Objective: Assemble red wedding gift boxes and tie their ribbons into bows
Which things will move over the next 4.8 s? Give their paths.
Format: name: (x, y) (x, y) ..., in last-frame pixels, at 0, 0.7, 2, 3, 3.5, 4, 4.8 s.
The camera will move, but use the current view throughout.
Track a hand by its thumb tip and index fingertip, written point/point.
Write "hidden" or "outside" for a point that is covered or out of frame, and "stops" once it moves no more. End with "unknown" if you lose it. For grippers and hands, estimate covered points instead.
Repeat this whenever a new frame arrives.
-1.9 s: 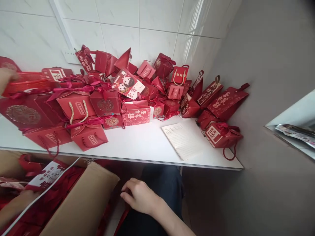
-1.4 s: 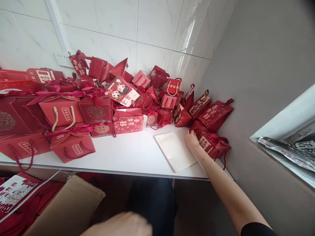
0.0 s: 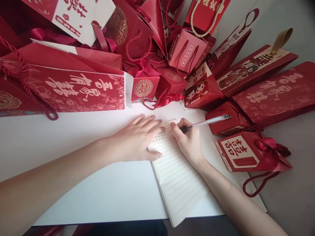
red gift box with cartoon couple and white top: (74, 14) (74, 14) (74, 14) (139, 17) (144, 114) (148, 104) (146, 130)
left hand: (160, 154)/(163, 130) (160, 154)/(162, 131) (143, 125)/(152, 119) unknown
right hand: (171, 123)/(178, 134) (169, 129)/(178, 136) (89, 42)/(77, 24) unknown

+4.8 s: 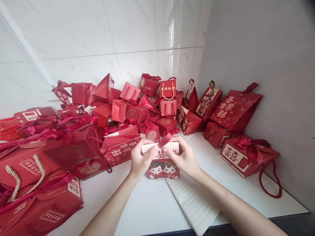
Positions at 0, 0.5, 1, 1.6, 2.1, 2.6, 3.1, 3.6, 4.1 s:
red gift box with cartoon couple and white top: (162, 161) (160, 164) (158, 167) stops
left hand: (156, 146)/(153, 146) (159, 149)/(153, 155) (158, 152)/(161, 154) (156, 154)/(163, 147) (155, 150)/(162, 143) stops
right hand: (164, 148)/(167, 145) (163, 151)/(167, 150) (160, 153)/(165, 150) (164, 155)/(167, 152) (164, 150)/(165, 149) (163, 150)/(165, 147) stops

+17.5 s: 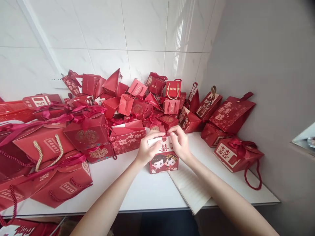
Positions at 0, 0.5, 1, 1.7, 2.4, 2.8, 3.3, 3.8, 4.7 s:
left hand: (162, 141)/(165, 136) (162, 141)/(165, 135) (163, 142)/(165, 135) (163, 142)/(160, 142) (163, 142)/(162, 142) stops
right hand: (170, 132)/(168, 135) (167, 139)/(169, 141) (167, 140)/(169, 141) (167, 140)/(169, 142) (167, 141)/(171, 143) (166, 141)/(166, 140) (168, 140)/(165, 141) (166, 140)/(166, 143) (166, 138)/(166, 142)

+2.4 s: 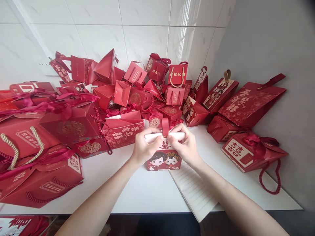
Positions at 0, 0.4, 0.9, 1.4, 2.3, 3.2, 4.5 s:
right hand: (167, 136)/(172, 138) (167, 136)/(166, 135) (168, 135)/(165, 136) (167, 135)/(167, 139) stops

